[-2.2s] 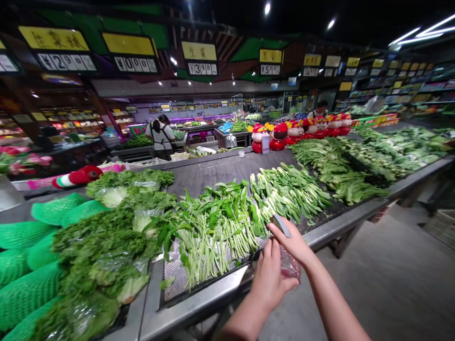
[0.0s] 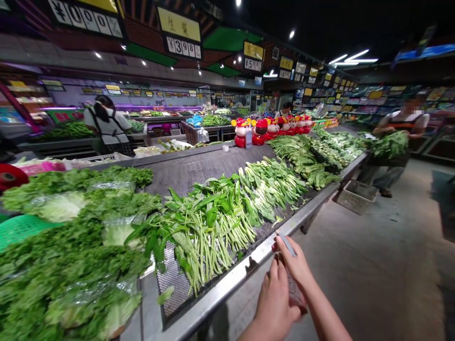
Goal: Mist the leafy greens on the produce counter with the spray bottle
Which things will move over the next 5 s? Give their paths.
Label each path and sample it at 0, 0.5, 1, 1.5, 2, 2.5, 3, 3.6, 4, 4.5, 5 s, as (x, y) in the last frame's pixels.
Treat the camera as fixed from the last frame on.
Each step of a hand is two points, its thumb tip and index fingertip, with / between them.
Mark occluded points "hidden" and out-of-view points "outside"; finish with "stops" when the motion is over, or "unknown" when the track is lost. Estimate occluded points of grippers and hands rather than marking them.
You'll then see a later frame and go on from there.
clear spray bottle with gray top: (292, 279) (264, 267) (241, 266) (239, 281) (258, 315) outside outside outside outside outside outside
left hand: (301, 315)/(282, 257) (270, 293)/(256, 244) (244, 289)/(233, 241) (245, 309)/(234, 253) outside/(253, 280) outside/(250, 305) outside/(244, 336) outside/(192, 296) outside/(173, 299) outside/(144, 317) outside
right hand: (278, 238)/(274, 247) (251, 227)/(247, 230) (228, 226)/(227, 231) (227, 236)/(226, 241) (246, 261)/(244, 267) (243, 284)/(241, 284) (235, 315)/(234, 327) (177, 299)/(190, 260) (162, 285)/(171, 271) (131, 302)/(142, 297) (100, 331)/(115, 320)

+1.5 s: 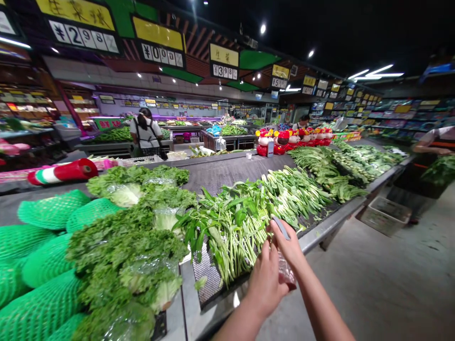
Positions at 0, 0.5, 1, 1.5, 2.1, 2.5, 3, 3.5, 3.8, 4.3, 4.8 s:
clear spray bottle with gray top: (284, 262) (302, 295) (304, 322) outside (259, 301) (238, 303) (215, 315) (192, 340) outside outside outside
left hand: (289, 288)/(275, 241) (310, 329)/(293, 267) outside/(291, 289) outside/(288, 313) (268, 336)/(249, 265) (241, 338)/(234, 265) outside/(214, 274) outside/(194, 293) outside/(192, 310) outside outside/(241, 320)
right hand: (273, 223)/(269, 229) (288, 247)/(284, 254) (286, 267)/(281, 269) (282, 290)/(280, 303) (242, 262)/(244, 238) (229, 251)/(228, 245) (208, 259)/(209, 260) (188, 275)/(191, 274) (182, 290)/(183, 296) (218, 316)/(218, 331) (237, 297)/(235, 305)

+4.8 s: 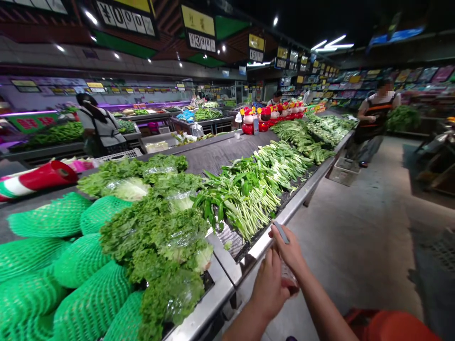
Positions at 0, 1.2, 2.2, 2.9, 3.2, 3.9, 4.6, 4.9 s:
clear spray bottle with gray top: (285, 266) (271, 221) (317, 209) (331, 196) (324, 180) (309, 160) (310, 159) (318, 151)
left hand: (294, 291)/(278, 243) (275, 236)/(267, 204) (324, 221)/(311, 196) (338, 207)/(322, 187) (329, 192)/(315, 173) (314, 171)/(304, 157) (314, 167)/(306, 153) (323, 159)/(313, 145)

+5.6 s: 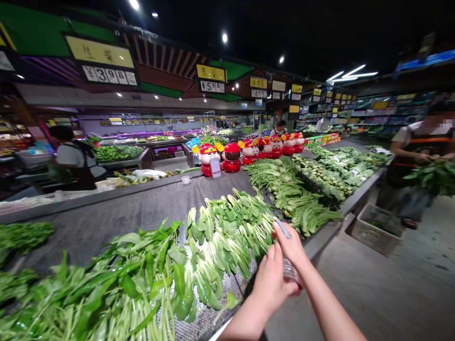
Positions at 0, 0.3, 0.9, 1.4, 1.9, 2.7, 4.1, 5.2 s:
clear spray bottle with gray top: (287, 262) (297, 262) (320, 298) (315, 311) (297, 307) (251, 289) outside outside
left hand: (298, 291)/(281, 240) (309, 290)/(291, 240) (333, 331)/(310, 269) outside/(304, 280) outside/(284, 278) (260, 320)/(243, 266) outside outside/(172, 337)
right hand: (275, 224)/(275, 234) (283, 224)/(282, 234) (301, 250)/(298, 258) (297, 260)/(293, 267) (279, 259)/(275, 265) (237, 247)/(236, 255) (224, 325)/outside (146, 317)/(156, 314)

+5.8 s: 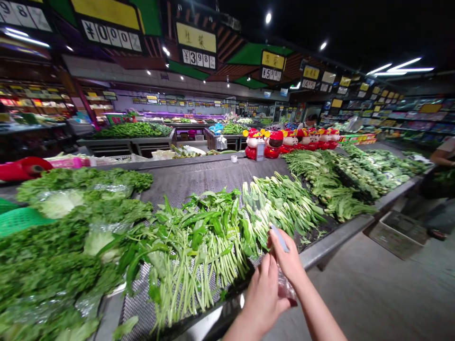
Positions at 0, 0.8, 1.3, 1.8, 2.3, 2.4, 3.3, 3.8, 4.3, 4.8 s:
clear spray bottle with gray top: (284, 276) (310, 310) (324, 340) outside (315, 328) (307, 325) (247, 320) (224, 332) outside outside
left hand: (290, 305)/(277, 253) outside/(302, 280) outside/(313, 301) outside/(312, 326) outside/(304, 289) outside/(298, 285) outside/(248, 282) outside/(226, 290) outside/(201, 302) outside/(171, 309)
right hand: (273, 232)/(269, 243) (295, 257)/(292, 266) (301, 274)/(295, 283) (298, 298)/(296, 312) (292, 264)/(286, 270) (286, 261)/(282, 270) (235, 254)/(235, 260) (210, 265)/(212, 271) (180, 280)/(185, 288) (149, 286)/(155, 295)

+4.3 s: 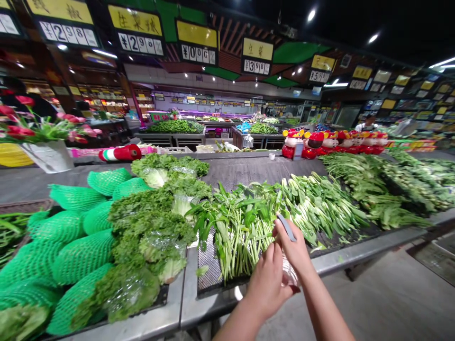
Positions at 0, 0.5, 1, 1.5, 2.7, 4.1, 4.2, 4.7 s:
clear spray bottle with gray top: (288, 263) (267, 264) (244, 268) (243, 286) (258, 313) outside outside outside
left hand: (296, 288)/(284, 242) (272, 286)/(264, 242) (249, 293)/(244, 246) (248, 319)/(244, 262) outside/(259, 278) outside/(185, 306) outside/(187, 315) outside
right hand: (277, 221)/(274, 230) (256, 222)/(255, 231) (235, 225)/(234, 234) (234, 241)/(238, 235) (250, 253)/(249, 245) (182, 275)/(187, 274) (185, 284)/(188, 286) (211, 319)/(211, 330)

